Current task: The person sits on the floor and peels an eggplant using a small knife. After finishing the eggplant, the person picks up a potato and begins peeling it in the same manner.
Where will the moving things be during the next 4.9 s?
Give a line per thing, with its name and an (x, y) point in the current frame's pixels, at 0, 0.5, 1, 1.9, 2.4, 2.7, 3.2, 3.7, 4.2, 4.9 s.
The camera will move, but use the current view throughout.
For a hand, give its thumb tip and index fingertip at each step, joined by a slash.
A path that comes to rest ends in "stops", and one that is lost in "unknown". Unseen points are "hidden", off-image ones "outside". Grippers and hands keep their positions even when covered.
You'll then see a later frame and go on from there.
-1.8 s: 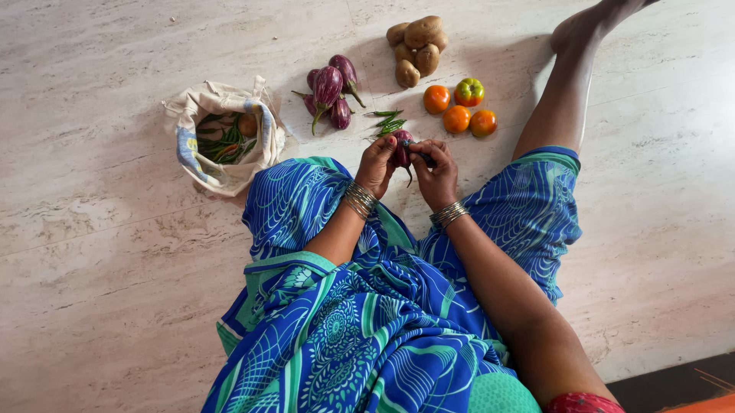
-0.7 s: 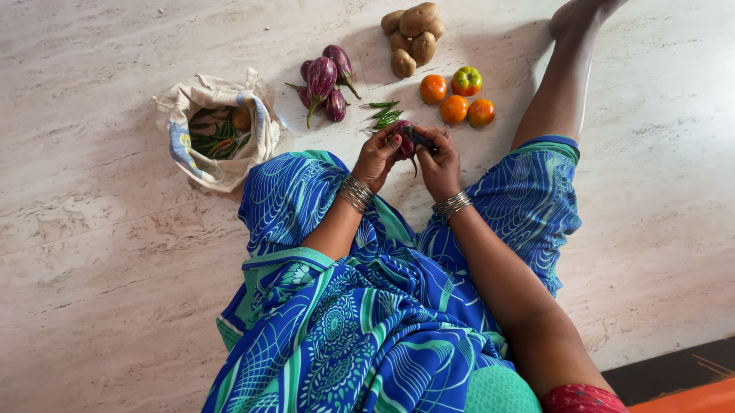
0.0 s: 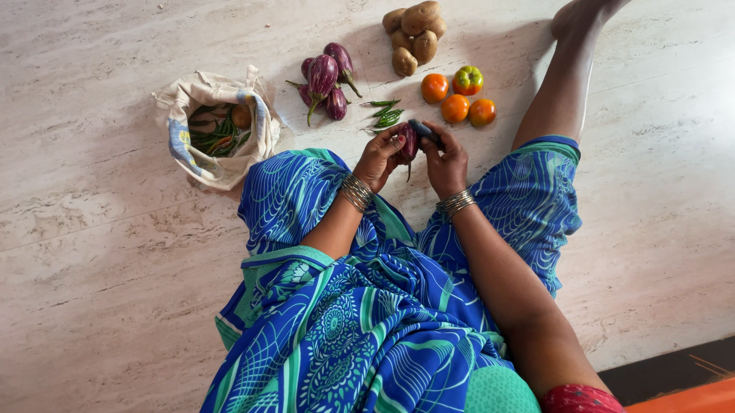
small blue-handled knife: (425, 132) (421, 135) (421, 139) (425, 138) (413, 146) (430, 142) (426, 142) (422, 144) (427, 139) (433, 139)
left hand: (401, 136)/(409, 126) (402, 136)/(409, 126) (389, 129)/(393, 117) (403, 141)/(406, 125) (395, 133)/(394, 121) (405, 142)/(410, 128) (403, 141)/(409, 127) (398, 135)/(402, 121) (403, 139)/(407, 124) (405, 145)/(408, 130)
right hand: (424, 141)/(426, 124) (432, 147)/(420, 141) (418, 147)/(418, 143) (419, 144)/(421, 127) (413, 150)/(403, 133) (425, 143)/(421, 132) (421, 147)/(421, 138) (418, 149)/(417, 136) (424, 145)/(421, 133) (428, 142)/(428, 130)

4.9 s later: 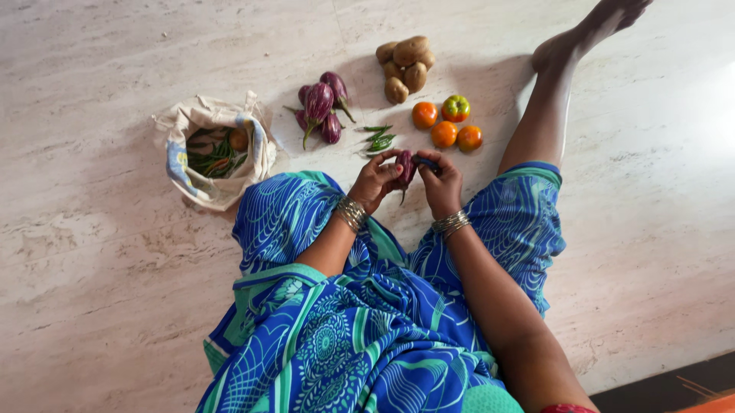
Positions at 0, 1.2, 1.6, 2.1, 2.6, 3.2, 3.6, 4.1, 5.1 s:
striped purple eggplant: (404, 168) (404, 177) (395, 163) (398, 169) (391, 160) (400, 169) (401, 169) (392, 161) (385, 158)
small blue-handled knife: (425, 162) (423, 165) (412, 172) (420, 165) (410, 170) (423, 164) (425, 164) (411, 172) (403, 175)
left hand: (399, 167)/(402, 154) (402, 178)/(405, 163) (391, 166)/(391, 149) (397, 170)/(398, 153) (389, 162)/(390, 145) (398, 174)/(400, 151) (399, 172)/(400, 150) (393, 166)/(391, 146) (384, 159)/(383, 145)
right hand: (420, 165)/(420, 153) (420, 167)/(418, 156) (407, 175)/(403, 165) (414, 165)/(414, 155) (407, 172)/(402, 163) (416, 164)/(415, 153) (416, 164)/(417, 156) (404, 175)/(404, 165) (396, 177)/(394, 167)

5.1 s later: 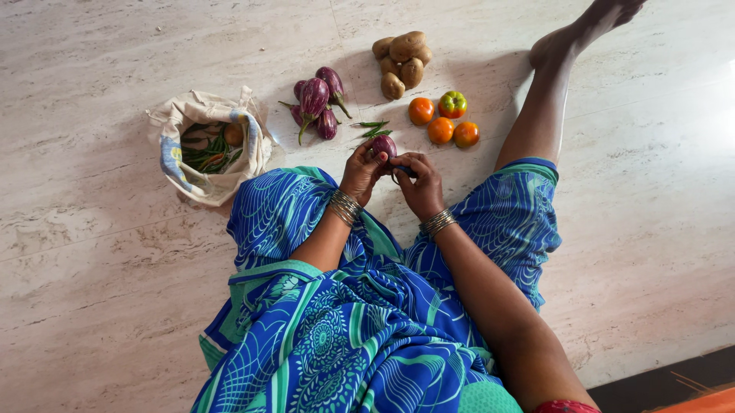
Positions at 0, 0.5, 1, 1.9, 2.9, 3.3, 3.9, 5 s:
striped purple eggplant: (385, 153) (399, 165) (385, 150) (386, 156) (384, 157) (395, 168) (380, 153) (381, 154)
small blue-handled knife: (403, 170) (422, 157) (402, 170) (406, 170) (405, 168) (417, 161) (402, 169) (403, 171)
left hand: (384, 153)/(382, 139) (400, 169)/(402, 149) (383, 154)/(379, 136) (386, 156)/(383, 142) (385, 158)/(384, 144) (394, 170)/(395, 153) (382, 157)/(379, 139) (383, 157)/(381, 141)
right hand: (396, 172)/(394, 161) (414, 158)/(414, 149) (394, 172)/(393, 162) (397, 171)/(395, 162) (396, 168)/(396, 164) (407, 159)/(405, 154) (392, 172)/(392, 165) (391, 172)/(391, 166)

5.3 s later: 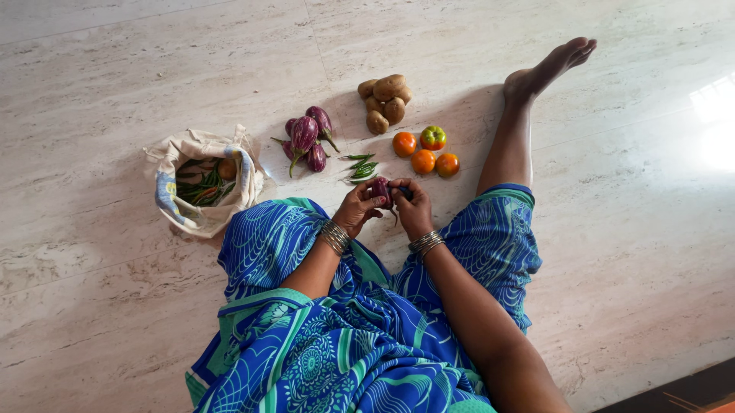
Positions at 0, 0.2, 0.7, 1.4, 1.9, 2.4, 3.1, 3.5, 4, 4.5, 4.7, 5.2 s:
striped purple eggplant: (381, 193) (384, 195) (370, 186) (383, 192) (374, 188) (380, 191) (383, 193) (374, 189) (380, 194) (374, 189) (366, 185) (384, 197)
small blue-handled knife: (403, 192) (403, 188) (392, 197) (401, 188) (394, 194) (400, 188) (404, 187) (395, 189) (401, 186) (396, 188) (386, 194) (402, 188)
left hand: (383, 199)/(382, 180) (384, 202)/(383, 181) (375, 191)/(372, 171) (382, 197)/(382, 178) (374, 192)/(372, 174) (379, 194)/(379, 176) (385, 200)/(384, 180) (376, 193)/(373, 175) (380, 197)/(382, 179) (377, 192)/(376, 175) (368, 187)/(364, 171) (383, 199)/(384, 183)
right hand: (394, 190)/(392, 185) (399, 188)/(395, 182) (386, 200)/(382, 192) (399, 189)/(394, 182) (388, 197)/(385, 191) (395, 192)/(393, 183) (398, 189)/(398, 181) (388, 193)/(388, 183) (394, 188)/(396, 180) (390, 194)/(390, 187) (381, 200)/(380, 193) (399, 188)/(399, 181)

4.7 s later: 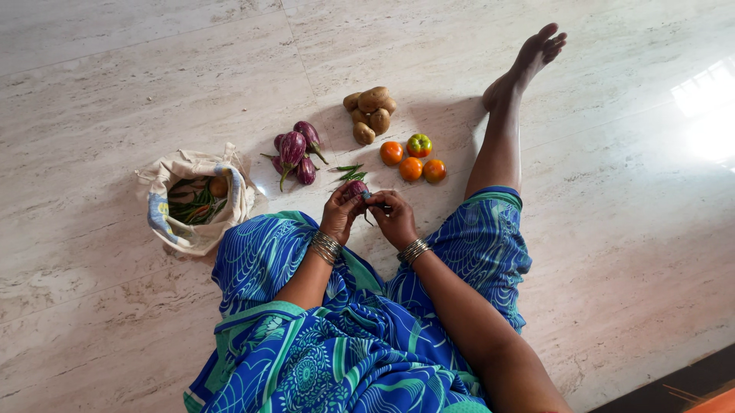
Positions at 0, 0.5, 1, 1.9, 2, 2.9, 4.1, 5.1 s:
striped purple eggplant: (356, 195) (374, 206) (361, 195) (368, 200) (362, 195) (368, 199) (357, 194) (356, 194)
small blue-handled knife: (376, 202) (391, 196) (378, 205) (387, 197) (381, 202) (386, 198) (378, 205) (377, 206)
left hand: (358, 197)/(354, 181) (373, 208)/(373, 191) (360, 198)/(356, 183) (368, 203)/(366, 184) (364, 200)/(362, 182) (368, 203)/(367, 185) (361, 196)/(356, 181) (361, 196)/(355, 180)
right hand: (371, 208)/(369, 202) (389, 196)/(388, 189) (372, 209)/(372, 203) (381, 200)/(380, 193) (374, 206)/(374, 198) (380, 200)/(378, 194) (371, 209)/(371, 203) (371, 208)/(370, 202)

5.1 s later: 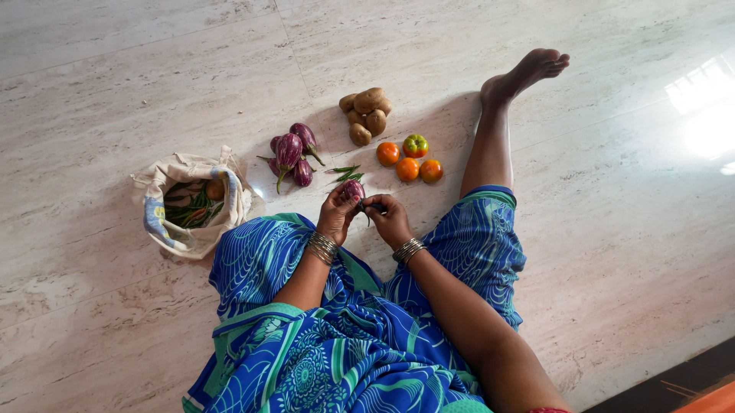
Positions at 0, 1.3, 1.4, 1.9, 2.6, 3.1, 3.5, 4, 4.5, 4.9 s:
striped purple eggplant: (351, 195) (356, 195) (362, 197) (363, 201) (371, 204) (361, 199) (361, 198) (366, 203) (355, 198) (366, 205)
small blue-handled knife: (372, 206) (375, 206) (378, 202) (382, 197) (389, 194) (379, 196) (379, 199) (380, 192) (371, 200) (380, 193)
left hand: (356, 197)/(351, 181) (355, 197)/(353, 185) (361, 198)/(360, 188) (363, 200)/(361, 187) (371, 206)/(371, 193) (362, 197)/(360, 187) (360, 197)/(360, 189) (366, 201)/(363, 188) (354, 194)/(350, 186) (365, 203)/(365, 192)
right hand: (366, 209)/(366, 203) (367, 209)/(366, 202) (373, 203)/(373, 196) (376, 199)/(376, 191) (383, 195)/(387, 187) (376, 202)/(374, 194) (375, 204)/(374, 196) (380, 199)/(381, 190) (369, 206)/(369, 197) (380, 198)/(381, 188)

